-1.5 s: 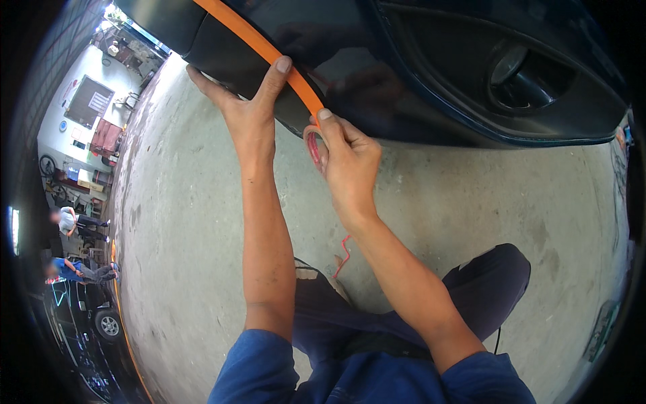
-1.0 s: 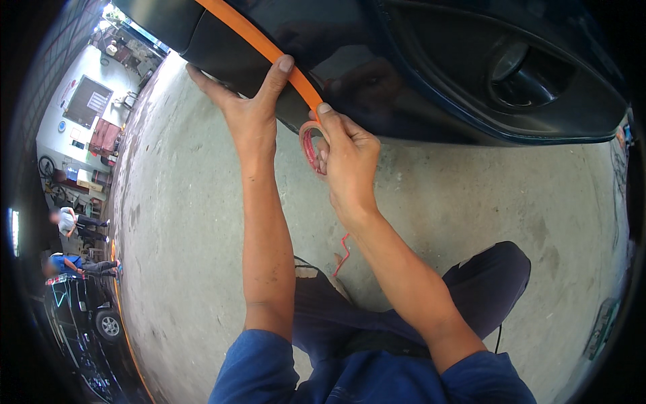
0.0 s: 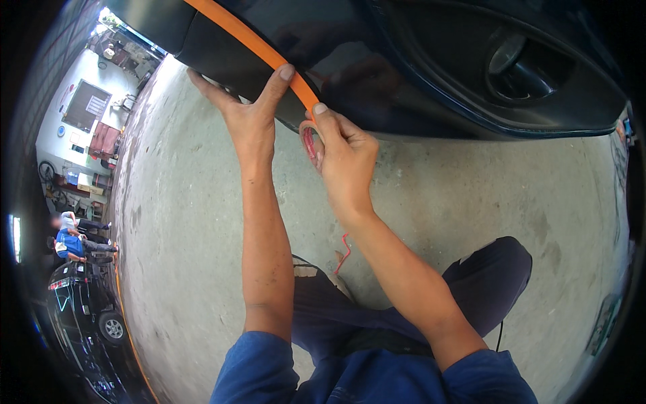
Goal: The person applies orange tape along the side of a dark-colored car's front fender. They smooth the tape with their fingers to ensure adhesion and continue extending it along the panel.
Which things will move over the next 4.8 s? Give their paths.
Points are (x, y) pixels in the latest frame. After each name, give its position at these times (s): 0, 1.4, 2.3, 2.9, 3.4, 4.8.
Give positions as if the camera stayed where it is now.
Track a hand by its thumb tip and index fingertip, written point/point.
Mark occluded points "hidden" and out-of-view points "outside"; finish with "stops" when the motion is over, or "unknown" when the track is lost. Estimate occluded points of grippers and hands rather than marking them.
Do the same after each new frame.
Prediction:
left hand: (295, 72)/(197, 72) (310, 87)/(201, 79) (304, 86)/(201, 79) (310, 88)/(207, 79) (301, 88)/(214, 79) (309, 92)/(206, 80)
right hand: (320, 103)/(304, 118) (323, 100)/(307, 111) (316, 116)/(301, 126) (324, 111)/(310, 124) (325, 111)/(311, 121) (318, 112)/(305, 123)

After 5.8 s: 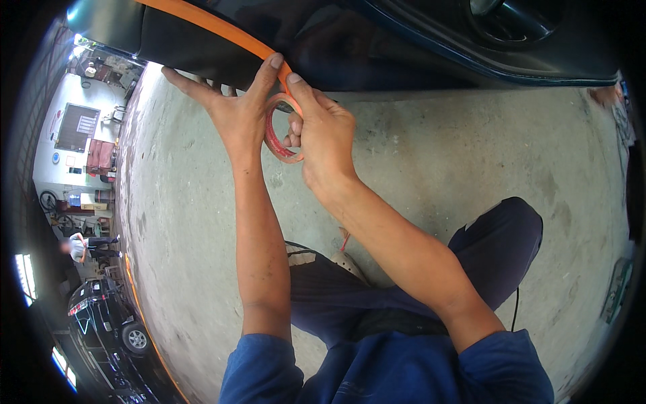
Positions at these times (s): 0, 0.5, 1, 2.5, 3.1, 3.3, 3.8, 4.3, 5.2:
roll of orange tape: (287, 128) (287, 127) (285, 128) (287, 139) (299, 142) (300, 139) (299, 137) (295, 137) (292, 136)
left hand: (283, 64)/(170, 74) (283, 60)/(173, 72) (288, 71)/(170, 74) (289, 75)/(174, 79) (289, 68)/(169, 72) (291, 68)/(168, 71) (288, 68)/(168, 69) (297, 79)/(174, 72) (297, 79)/(175, 70)
right hand: (293, 76)/(283, 91) (294, 75)/(284, 90) (296, 75)/(282, 88) (297, 83)/(284, 97) (298, 103)/(286, 112) (298, 99)/(290, 109) (299, 94)/(289, 105) (298, 93)/(288, 104) (297, 95)/(290, 100)

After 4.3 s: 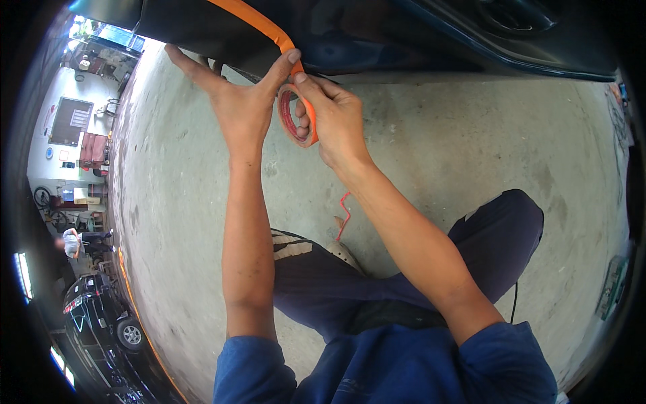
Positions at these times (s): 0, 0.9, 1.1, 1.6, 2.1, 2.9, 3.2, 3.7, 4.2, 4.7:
roll of orange tape: (297, 115) (293, 113) (291, 115) (287, 113) (285, 119) (283, 122) (283, 120) (309, 109) (313, 93) (313, 93)
left hand: (298, 60)/(171, 51) (297, 60)/(172, 50) (298, 59)/(175, 52) (294, 46)/(174, 41) (296, 44)/(172, 39) (303, 44)/(171, 42) (303, 46)/(171, 42) (318, 69)/(203, 56) (238, 75)/(199, 61) (265, 71)/(266, 65)
right hand: (298, 74)/(288, 86) (298, 75)/(290, 82) (300, 78)/(291, 82) (298, 72)/(293, 77) (306, 70)/(295, 79) (307, 72)/(297, 79) (304, 70)/(299, 77) (357, 97)/(341, 92) (535, 210)/(527, 206) (506, 261)/(504, 261)

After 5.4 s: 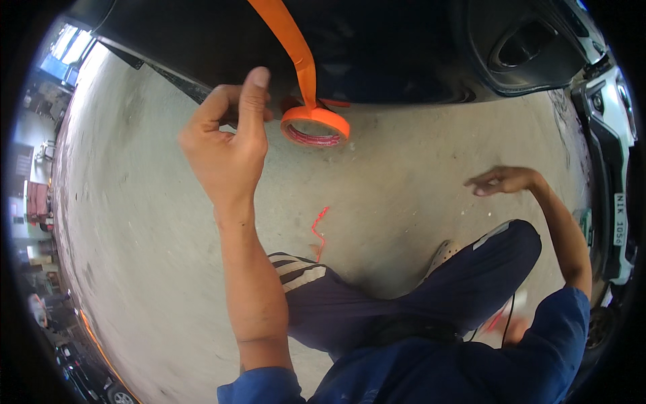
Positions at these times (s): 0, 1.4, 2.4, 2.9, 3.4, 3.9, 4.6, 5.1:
roll of orange tape: (315, 126) (303, 163) (310, 150) (314, 149) stops
left hand: (283, 68)/(269, 88) (300, 93)/(281, 104) (296, 99)/(287, 99) (292, 98)/(280, 100) (294, 100)/(288, 97) stops
right hand: (478, 196)/(470, 188) (302, 131)/(286, 136) (310, 121)/(296, 124) (314, 119)/(299, 123) (302, 132)/(298, 123) (301, 138)/(303, 130) (301, 133)/(297, 123) (312, 118)/(305, 116)

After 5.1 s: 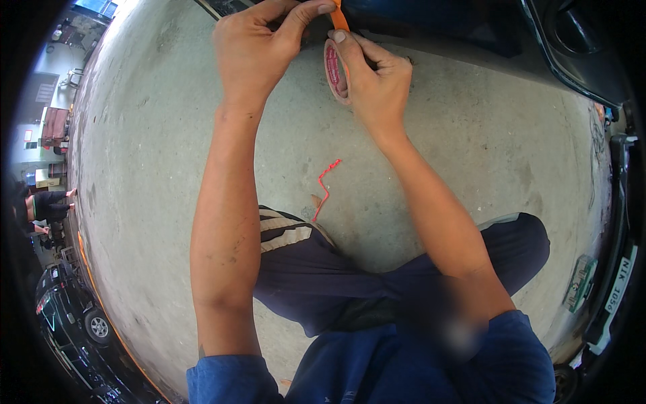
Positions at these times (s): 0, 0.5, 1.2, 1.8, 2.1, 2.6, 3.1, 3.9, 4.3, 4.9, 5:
roll of orange tape: (338, 71) (339, 72) (338, 70) (345, 70) (339, 70) (343, 74) (339, 73) (342, 75) (348, 82) (347, 76) (347, 76)
left hand: (317, 9)/(310, 7) (321, 15)/(308, 13) (325, 15)/(313, 12) (318, 12)/(314, 8) (319, 13)/(317, 8) (329, 21)/(321, 13) (325, 21)/(317, 14) (333, 26)/(322, 15) (330, 24)/(321, 18) (332, 19)/(319, 16) (328, 18)/(316, 15)
right hand: (339, 37)/(332, 38) (337, 35)/(330, 41) (335, 45)/(331, 42) (336, 51)/(335, 45) (341, 41)/(332, 41) (343, 36)/(333, 42) (339, 37)/(330, 45) (345, 31)/(332, 44) (332, 53)/(332, 41) (346, 42)/(330, 56) (345, 40)/(331, 55)

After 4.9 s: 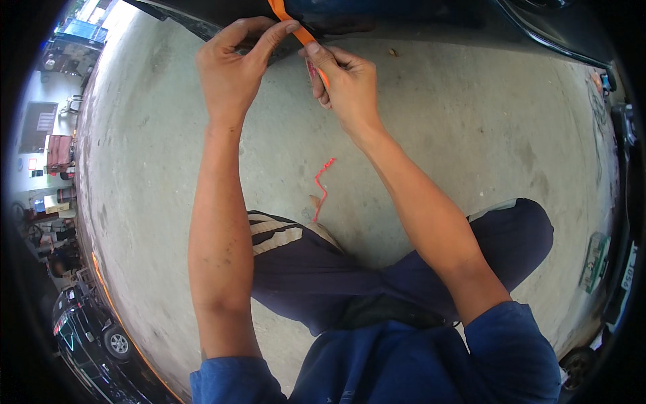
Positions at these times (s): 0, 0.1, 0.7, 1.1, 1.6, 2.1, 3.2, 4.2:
left hand: (290, 25)/(279, 23) (287, 24)/(277, 23) (281, 28)/(274, 23) (278, 27)/(272, 19) (281, 22)/(275, 18) (279, 24)/(276, 19) (290, 10)/(279, 18) (299, 24)/(288, 33)
right hand: (310, 43)/(300, 59) (310, 41)/(301, 58) (307, 43)/(300, 56) (304, 46)/(299, 55) (302, 54)/(296, 64) (307, 45)/(303, 53) (314, 43)/(308, 56) (315, 45)/(308, 56)

